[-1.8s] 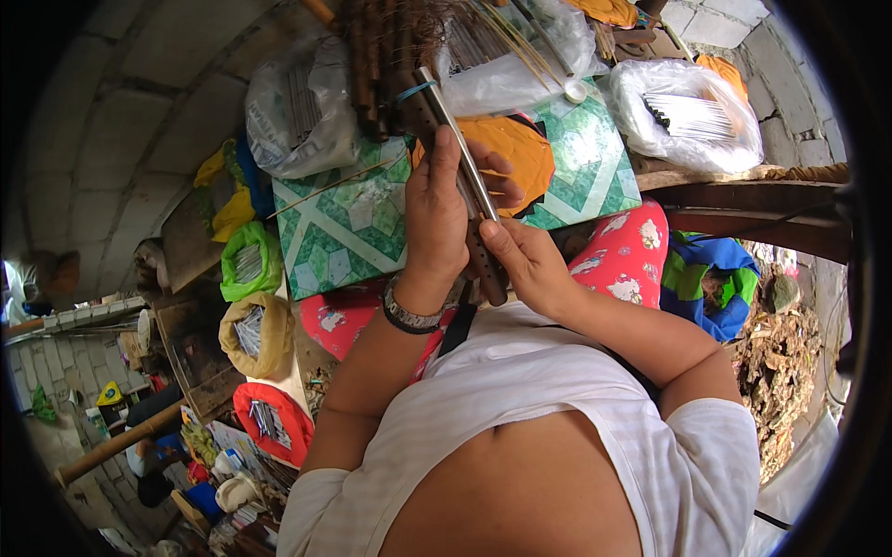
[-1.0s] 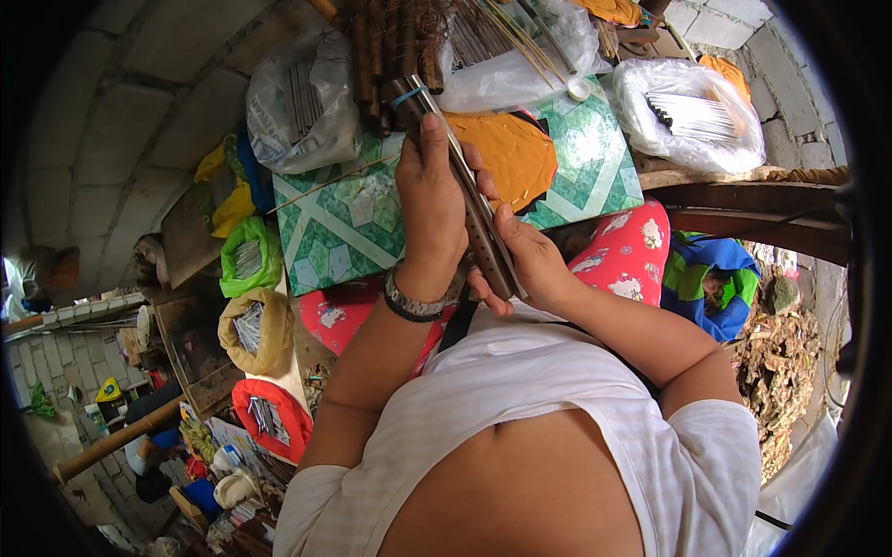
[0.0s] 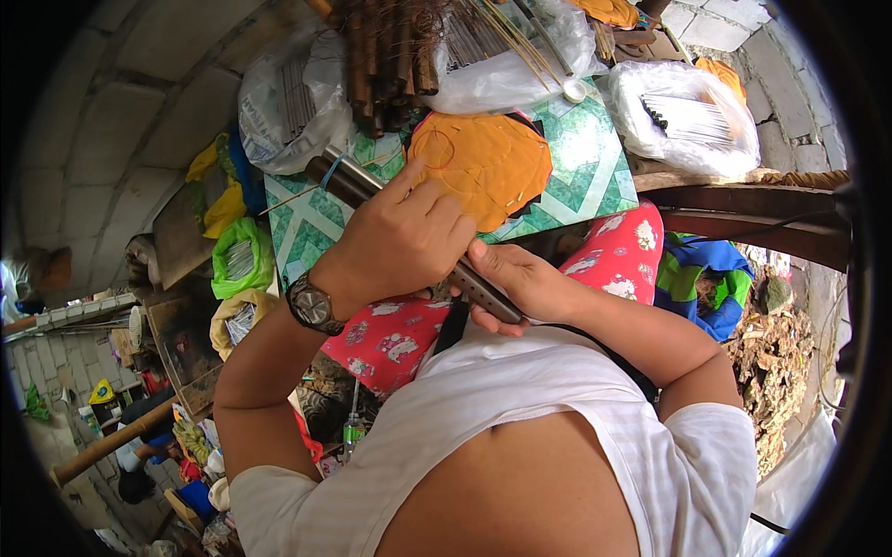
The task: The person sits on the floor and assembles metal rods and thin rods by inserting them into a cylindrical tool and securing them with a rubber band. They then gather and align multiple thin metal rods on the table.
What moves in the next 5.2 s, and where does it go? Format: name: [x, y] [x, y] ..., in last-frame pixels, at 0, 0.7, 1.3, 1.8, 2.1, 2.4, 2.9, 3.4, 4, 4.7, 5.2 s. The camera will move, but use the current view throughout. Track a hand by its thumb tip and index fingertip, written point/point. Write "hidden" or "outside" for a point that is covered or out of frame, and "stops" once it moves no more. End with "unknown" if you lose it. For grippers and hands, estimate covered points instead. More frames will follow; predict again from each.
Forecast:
perforated brown tube banded to a steel tube, with strings: [415, 235] [381, 260] [394, 225] [409, 273] [407, 274] [404, 266] [409, 267] [411, 260] [394, 205] [404, 198] [415, 206]
red rubber band: [438, 149] [436, 165] [411, 170] [447, 203] [462, 214] [470, 209] [484, 201] [454, 228] [501, 184] [515, 178] [522, 181]
left hand: [455, 228]/[440, 232] [387, 244]/[376, 246] [406, 233]/[400, 185] [435, 258]/[426, 236] [437, 266]/[420, 243] [415, 249]/[411, 229] [415, 251]/[419, 241] [432, 242]/[423, 240] [392, 191]/[382, 194] [441, 221]/[427, 147] [488, 203]/[462, 177]
right hand: [473, 236]/[459, 300] [449, 177]/[455, 168] [433, 185]/[430, 179] [463, 131]/[451, 119] [432, 154]/[456, 182] [463, 186]/[437, 212] [483, 191]/[459, 214] [455, 243]/[448, 221] [498, 208]/[482, 149] [498, 204]/[493, 145] [506, 208]/[498, 150]

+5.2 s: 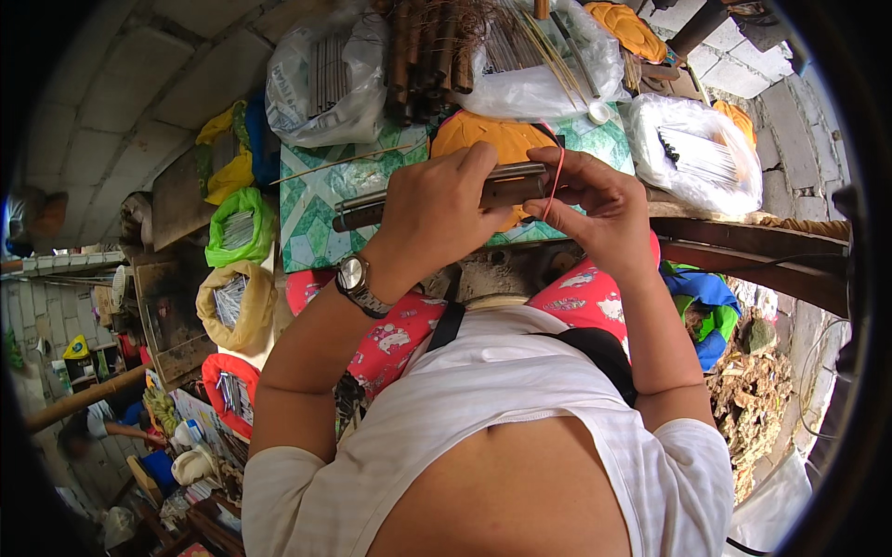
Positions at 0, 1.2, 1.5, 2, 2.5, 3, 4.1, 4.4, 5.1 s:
perforated brown tube banded to a steel tube, with strings: [439, 195] [433, 169] [434, 160] [436, 165] [443, 171] [450, 174] [440, 194] [425, 186] [430, 184]
red rubber band: [555, 182] [491, 143] [485, 139] [490, 141] [497, 147] [476, 185] [495, 190] [494, 158] [486, 175]
left hand: [507, 204]/[488, 174] [491, 161]/[472, 131] [484, 143]/[473, 124] [495, 151]/[478, 128] [497, 157]/[485, 132] [507, 156]/[495, 145] [490, 194]/[483, 177] [476, 175]/[470, 160] [490, 181]/[476, 161]
right hand: [527, 209]/[527, 154] [493, 208]/[498, 194] [501, 191]/[506, 179] [502, 198]/[505, 184] [507, 195]/[508, 182] [486, 274]/[453, 242] [543, 141]/[527, 157] [499, 183]/[499, 150] [515, 240]/[475, 220]

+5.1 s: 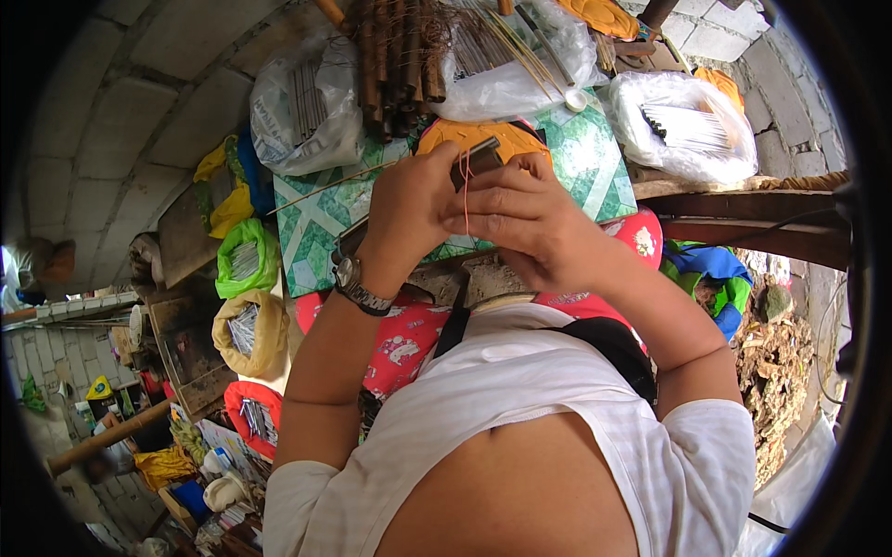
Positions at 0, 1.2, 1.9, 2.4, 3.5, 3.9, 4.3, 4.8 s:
perforated brown tube banded to a steel tube, with strings: [415, 196] [420, 207] [391, 171] [442, 170] [462, 148] [447, 129] [413, 118] [558, 53]
red rubber band: [466, 181] [482, 195] [418, 123] [380, 105] [371, 151] [328, 160] [261, 163] [399, 62]
left hand: [474, 186]/[457, 167] [473, 206]/[463, 184] [435, 137]/[409, 127] [393, 117]/[401, 124] [362, 164]/[363, 147] [303, 171]/[315, 139] [231, 184]/[247, 131] [416, 138]/[427, 126]
right hand: [502, 241]/[456, 227] [502, 143]/[497, 156] [477, 246]/[478, 220] [493, 240]/[485, 222] [590, 135]/[572, 114] [646, 96]/[622, 66] [707, 102]/[664, 54] [790, 127]/[749, 76]

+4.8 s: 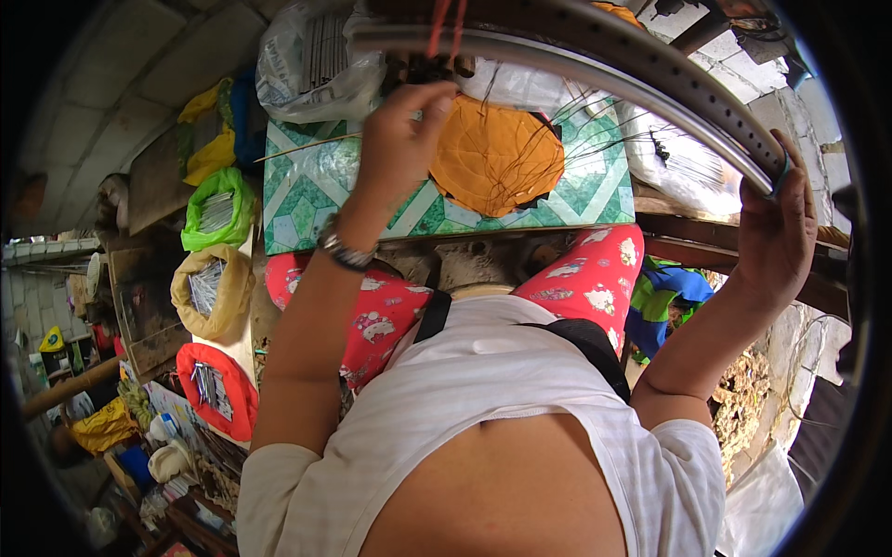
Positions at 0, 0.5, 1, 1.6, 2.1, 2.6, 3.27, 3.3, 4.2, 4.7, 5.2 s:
perforated brown tube banded to a steel tube, with strings: [606, 58] [656, 70] [550, 214] [516, 162] [500, 129] stops
red rubber band: [447, 25] [527, 23] [332, 210] [440, 164] [431, 126] stops
left hand: [442, 105]/[454, 96] [451, 119]/[453, 113] [644, 29]/[742, 93] [543, 221]/[584, 239] [520, 259]/[533, 265] [397, 279]/[394, 272] [450, 194]/[435, 199] [448, 201]/[434, 206] [461, 307]/[447, 308] [356, 261]/[348, 262] [300, 224]/[294, 218]
right hand: [800, 177]/[773, 127] [810, 200]/[790, 152] [828, 270]/[798, 190] [618, 150]/[603, 142] [578, 123]/[575, 124] [549, 137]/[551, 114] [502, 138]/[495, 112] [502, 138]/[495, 112] [499, 142]/[495, 109] [517, 148]/[514, 114] [542, 163]/[533, 137]

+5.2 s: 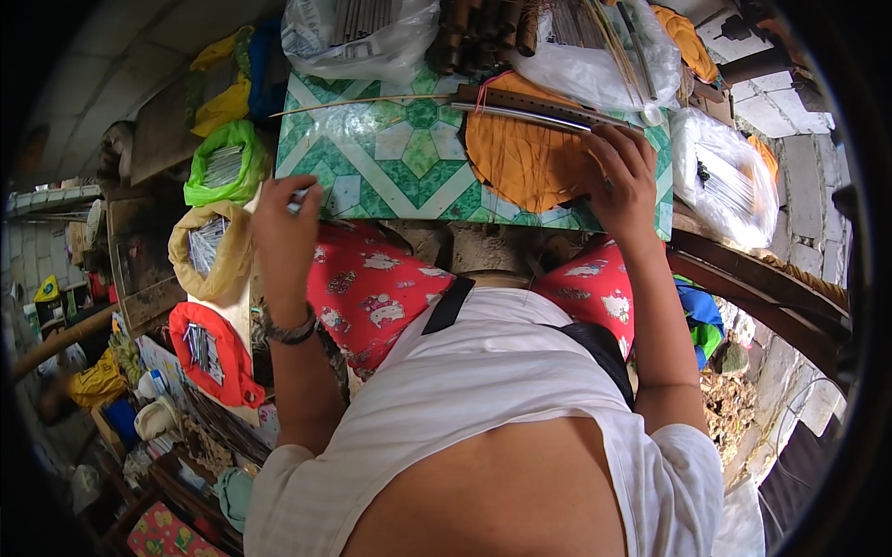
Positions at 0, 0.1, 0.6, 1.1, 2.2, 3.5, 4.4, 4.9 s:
perforated brown tube banded to a steel tube, with strings: [549, 111] [549, 111] [549, 111] [549, 111] [547, 114] [576, 122] stops
red rubber band: [481, 97] [481, 97] [481, 97] [481, 97] [482, 96] [510, 108] stops
left hand: [315, 189]/[309, 182] [353, 165]/[347, 155] [390, 125]/[387, 121] [493, 151]/[494, 138] [555, 180]/[538, 105] [542, 213]/[542, 157] [574, 229]/[571, 157] [564, 211]/[552, 159]
right hand: [588, 161]/[586, 134] [594, 164]/[592, 137] [663, 203]/[671, 184] [631, 170]/[636, 149] [583, 155]/[595, 113] [578, 212]/[579, 172] [722, 255]/[719, 216] unknown

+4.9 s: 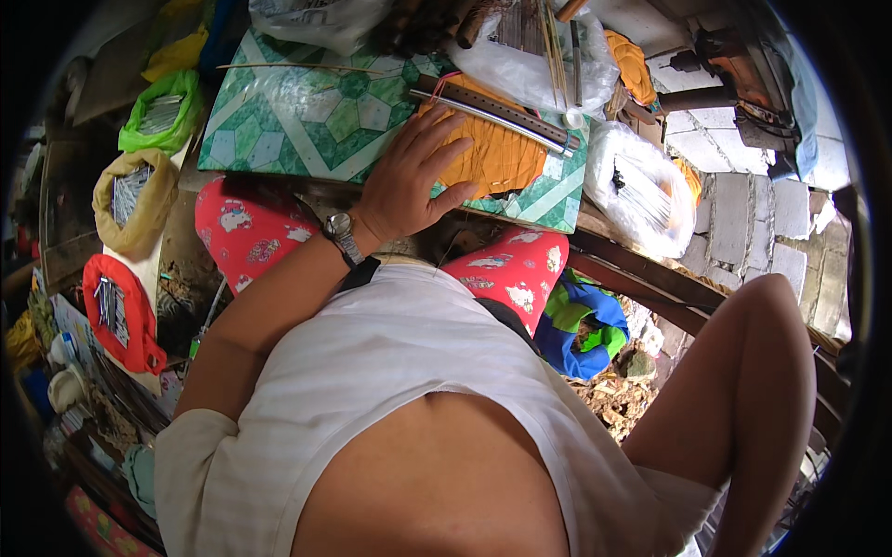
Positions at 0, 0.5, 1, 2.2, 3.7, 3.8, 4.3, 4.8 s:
right hand: outside [600, 556]/outside [588, 552]/outside [582, 527]/outside [470, 325]/[451, 320] [465, 335]/[442, 333] [445, 390]/[418, 403] [456, 542]/outside

